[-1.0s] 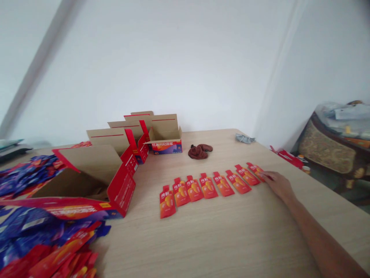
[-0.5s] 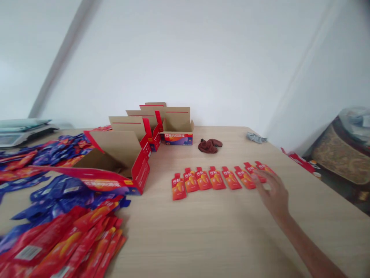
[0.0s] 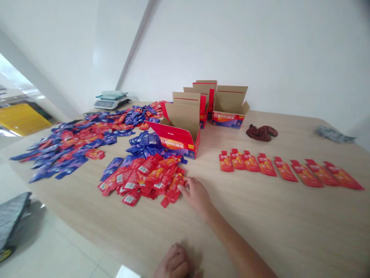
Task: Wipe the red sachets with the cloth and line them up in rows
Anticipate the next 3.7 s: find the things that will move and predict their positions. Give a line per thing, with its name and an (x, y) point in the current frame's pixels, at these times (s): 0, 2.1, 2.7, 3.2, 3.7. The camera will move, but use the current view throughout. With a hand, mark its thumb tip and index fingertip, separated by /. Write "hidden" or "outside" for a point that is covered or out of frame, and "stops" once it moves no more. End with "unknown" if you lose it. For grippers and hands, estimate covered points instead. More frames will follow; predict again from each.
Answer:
red sachet: (175, 188) (231, 197) stops
right hand: (180, 185)/(182, 181) (237, 196)/(236, 186) (239, 197)/(239, 189) (230, 196)/(232, 190) (178, 183)/(187, 176)

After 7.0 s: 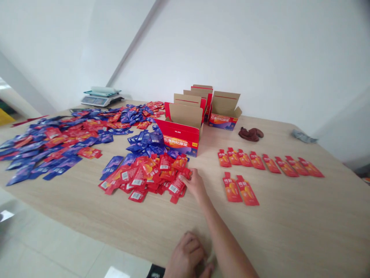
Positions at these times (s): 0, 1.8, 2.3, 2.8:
red sachet: (179, 183) (276, 193) (267, 196) (264, 193)
right hand: (181, 176)/(188, 171) (274, 183)/(273, 180) (265, 190)/(265, 182) (268, 201)/(262, 195)

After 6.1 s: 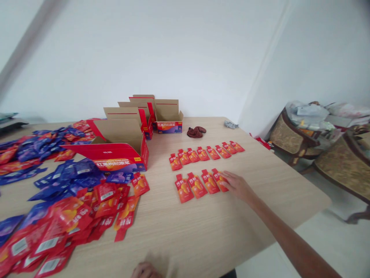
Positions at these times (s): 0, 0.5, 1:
right hand: (224, 183)/(220, 175) (225, 183)/(221, 178) (160, 226)/(156, 224)

